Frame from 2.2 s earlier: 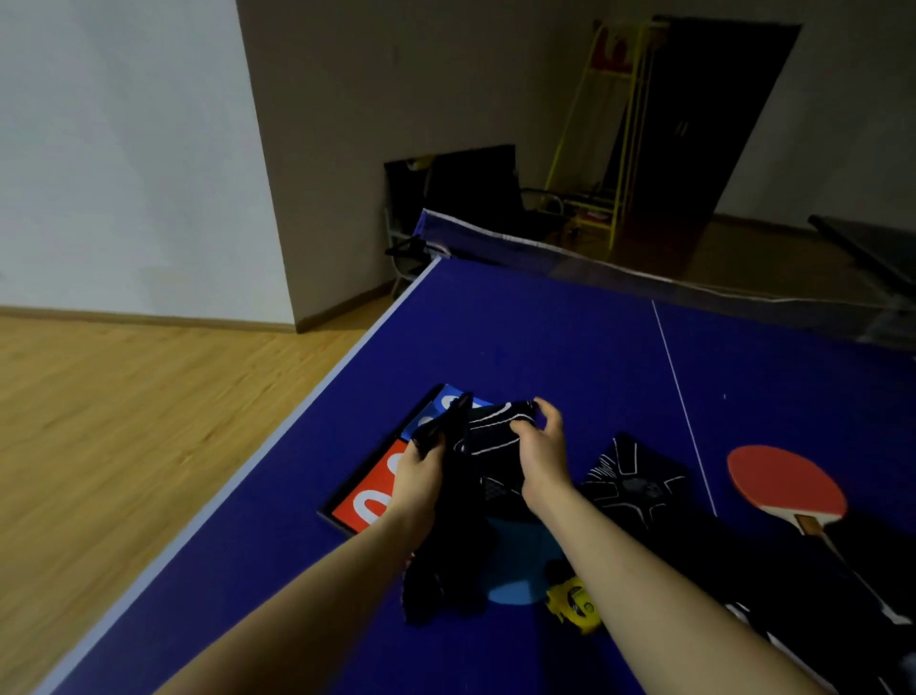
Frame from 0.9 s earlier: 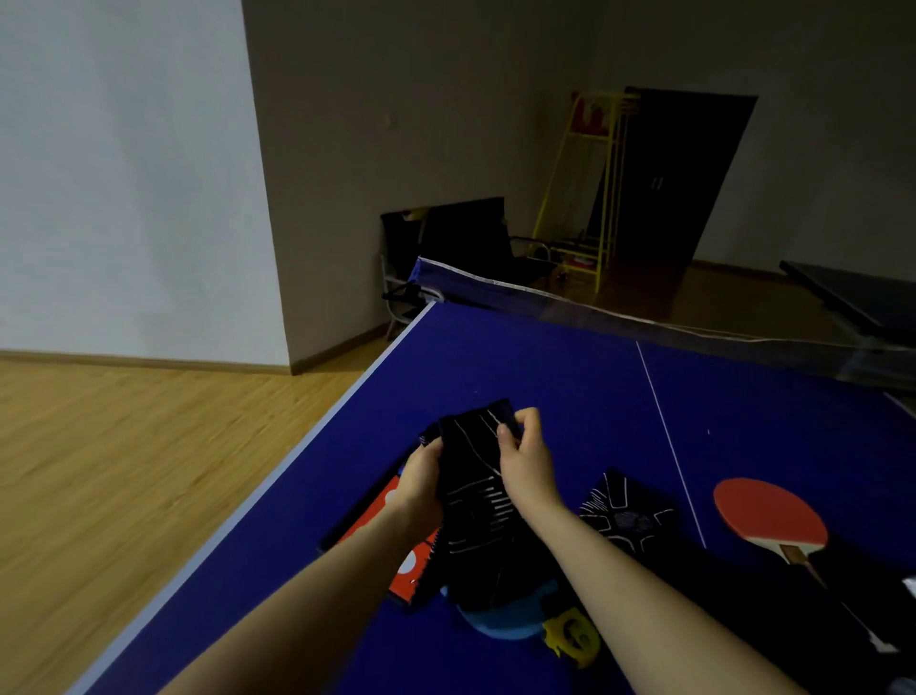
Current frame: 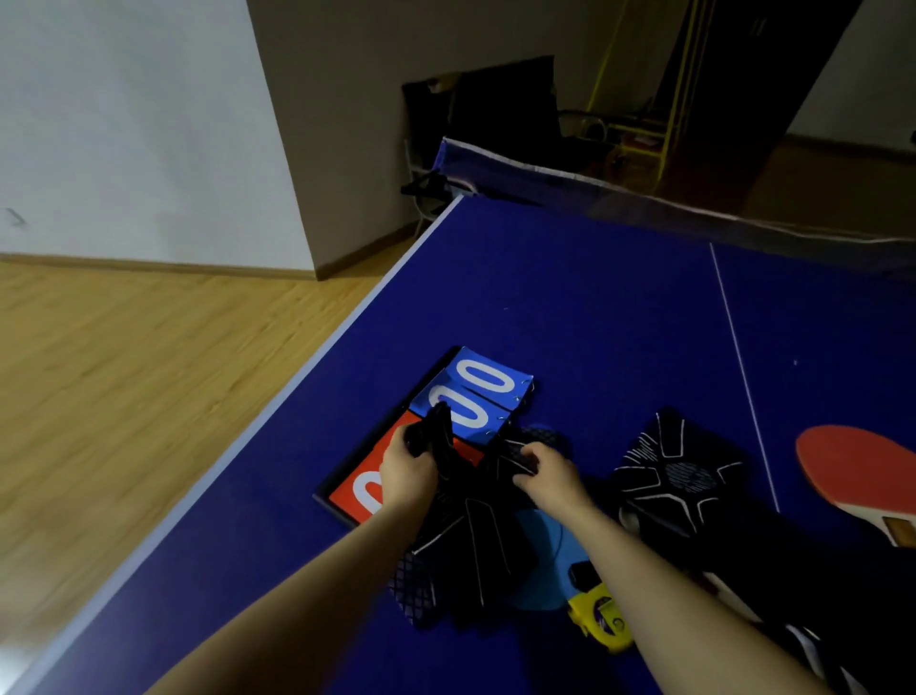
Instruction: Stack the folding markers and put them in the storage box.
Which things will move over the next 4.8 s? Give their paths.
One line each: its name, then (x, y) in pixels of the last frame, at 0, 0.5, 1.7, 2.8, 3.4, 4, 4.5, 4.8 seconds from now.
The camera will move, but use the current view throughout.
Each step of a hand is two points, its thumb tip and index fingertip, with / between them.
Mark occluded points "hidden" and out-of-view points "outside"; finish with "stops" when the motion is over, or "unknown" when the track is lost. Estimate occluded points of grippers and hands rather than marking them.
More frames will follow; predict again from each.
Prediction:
bunch of black patterned knee sleeves: (458, 533) (460, 533) (484, 482) (472, 422) (457, 362) (532, 442) (547, 523) (549, 562)
black patterned knee sleeve: (518, 456) (524, 457) (550, 436) (695, 355) (724, 348) (598, 406) hidden hidden
left hand: (421, 444)/(426, 424) (442, 455)/(448, 435) (459, 390)/(469, 360) (410, 324)/(407, 292) (407, 259)/(400, 216) (528, 302)/(535, 294) (565, 373)/(567, 397) (539, 464)/(542, 463)
right hand: (516, 476)/(521, 454) (521, 483)/(516, 474) (599, 393)/(583, 377) (679, 340)/(717, 279) (710, 327)/(763, 265) (605, 362)/(614, 299) (580, 425)/(595, 372) (635, 491)/(617, 457)

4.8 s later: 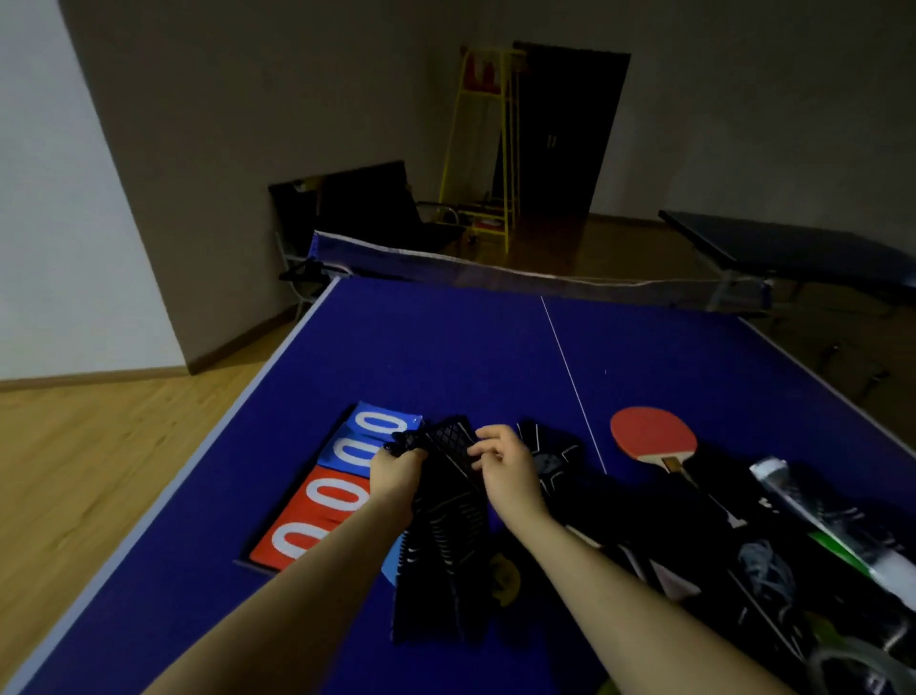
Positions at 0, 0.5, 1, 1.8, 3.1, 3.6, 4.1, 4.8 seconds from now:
bunch of black patterned knee sleeves: (441, 523) (436, 528) (451, 528) (471, 497) (463, 454) (490, 506) (489, 540) (493, 539)
black knee sleeve with white star pattern: (547, 459) (547, 459) (540, 452) (491, 464) (463, 440) (493, 491) (500, 526) (496, 519)
left hand: (423, 454)/(425, 453) (415, 465)/(408, 461) (433, 466)/(431, 462) (455, 443)/(450, 420) (437, 391)/(442, 389) (481, 458)/(466, 444) (460, 489)/(448, 475) (460, 492)/(447, 484)
right hand: (487, 455)/(473, 436) (526, 504)/(515, 467) (515, 483)/(517, 472) (505, 441)/(505, 452) (474, 388)/(472, 406) (503, 434)/(524, 443) (564, 487)/(552, 472) (551, 482)/(549, 484)

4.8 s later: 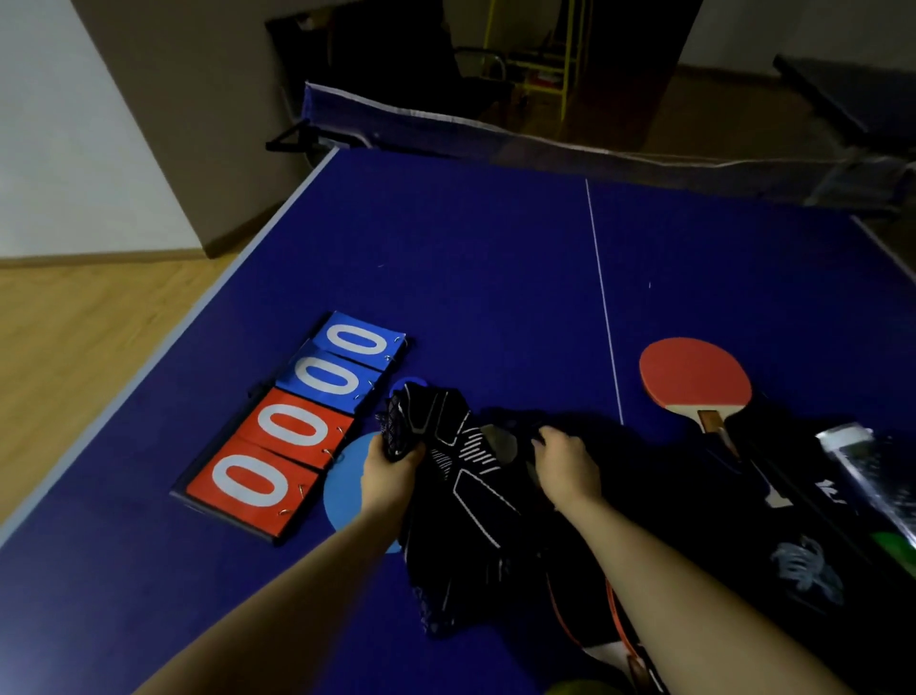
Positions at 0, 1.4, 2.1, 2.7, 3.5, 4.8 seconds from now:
bunch of black patterned knee sleeves: (455, 502) (470, 548) (516, 518) (517, 524) (487, 530) (496, 518)
left hand: (421, 444)/(409, 431) (466, 486)/(445, 470) (498, 466)/(479, 466) (509, 476)/(486, 467) (460, 480)/(442, 458) (476, 462)/(452, 453)
right hand: (541, 437)/(540, 436) (601, 532)/(587, 510) (603, 510)/(622, 460) (609, 461)/(603, 467) (550, 397)/(548, 372) (582, 498)/(597, 456)

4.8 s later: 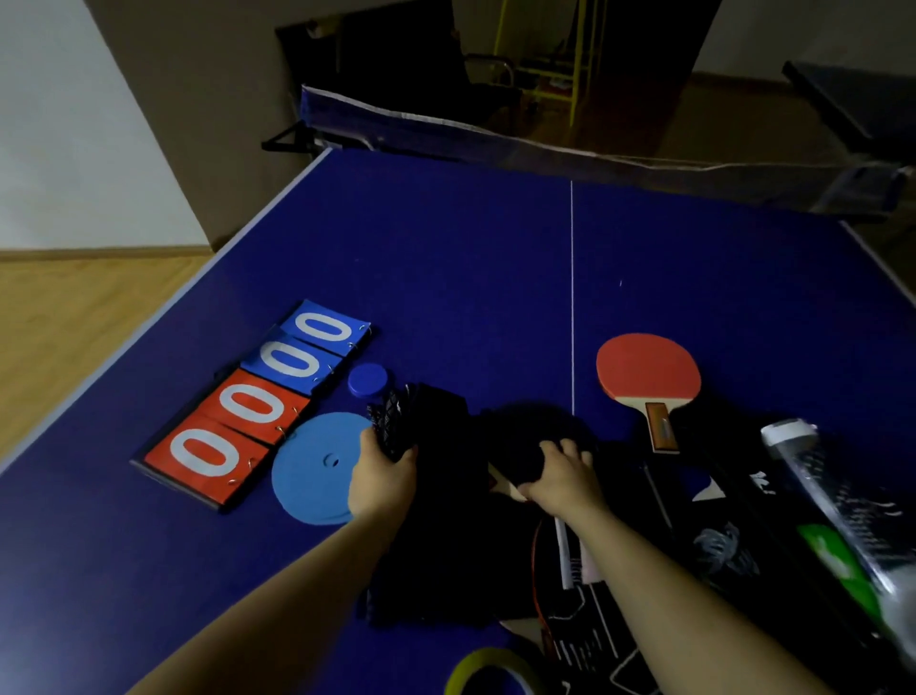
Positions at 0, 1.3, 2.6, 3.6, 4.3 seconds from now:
bunch of black patterned knee sleeves: (426, 494) (408, 601) (299, 598) (243, 680) outside
black knee sleeve with white lines: (594, 631) (577, 632) (391, 489) (341, 552) outside
left hand: (410, 440)/(391, 431) (410, 496)/(393, 477) (307, 467)/(307, 447) (251, 501)/(240, 479) outside
right hand: (518, 481)/(540, 442) (542, 608)/(536, 587) (412, 442)/(415, 463) (298, 500)/(355, 464) outside

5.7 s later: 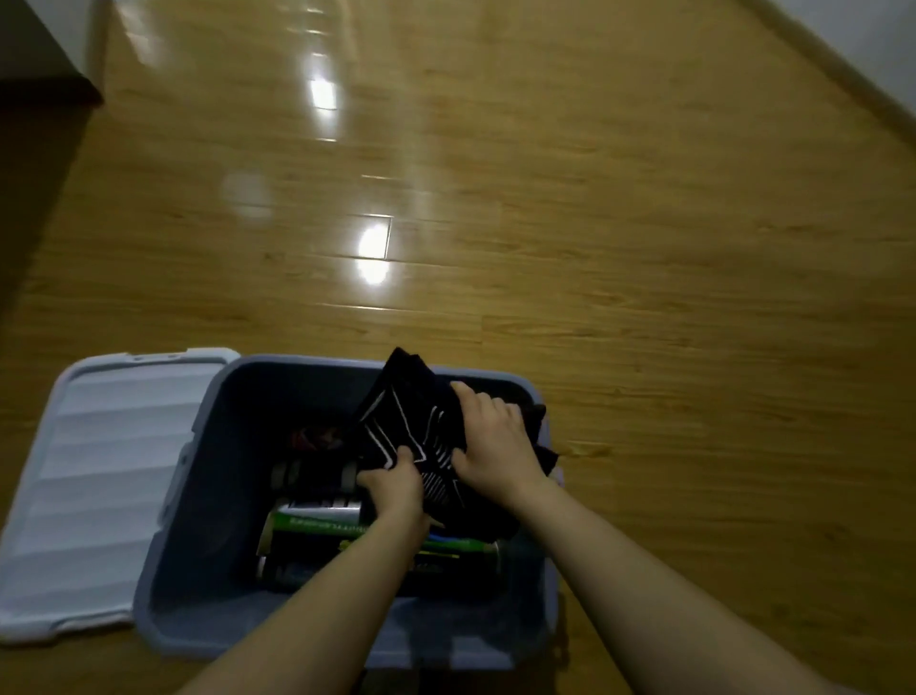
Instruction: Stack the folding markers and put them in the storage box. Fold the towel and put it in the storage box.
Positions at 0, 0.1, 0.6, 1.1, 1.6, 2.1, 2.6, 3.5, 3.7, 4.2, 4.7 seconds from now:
bunch of black patterned knee sleeves: (434, 444) (424, 446) (412, 463) (414, 453) (405, 468) hidden hidden hidden hidden hidden hidden
black knee sleeve with white lines: (434, 444) (425, 446) (413, 463) (415, 453) hidden hidden hidden hidden hidden hidden hidden
left hand: (405, 450)/(377, 468) (401, 453)/(374, 469) (389, 465)/(358, 474) (413, 460)/(397, 455) (577, 388)/(588, 411) unknown
right hand: (455, 439)/(455, 375) (447, 437)/(443, 380) (437, 486)/(424, 453) (456, 465)/(454, 449) (651, 409)/(623, 411) unknown

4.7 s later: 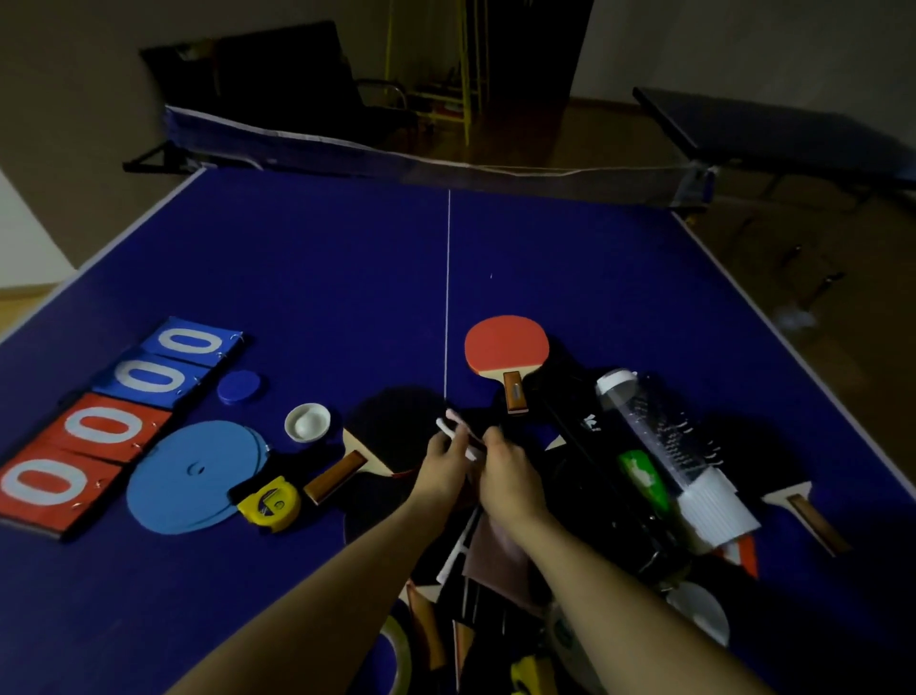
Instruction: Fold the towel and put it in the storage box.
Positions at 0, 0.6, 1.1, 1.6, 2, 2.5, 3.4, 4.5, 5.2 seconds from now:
bunch of pink, white and black cloths: (490, 523) (391, 458) (354, 447) (343, 451) (318, 456) (324, 460) (496, 473) (551, 401) (566, 414)
left hand: (465, 427)/(473, 439) (405, 361)/(411, 365) (338, 375)/(339, 381) (346, 388)/(324, 368) (294, 382)/(302, 378) (351, 411)/(335, 387) (485, 424)/(481, 403) (544, 397)/(541, 384) (562, 395)/(552, 382)
right hand: (475, 450)/(480, 442) (393, 403)/(380, 391) (378, 374)/(433, 379) (390, 382)/(423, 370) (381, 388)/(374, 370) (378, 392)/(426, 358) (592, 427)/(589, 429) (640, 415)/(678, 368) (683, 414)/(679, 409)

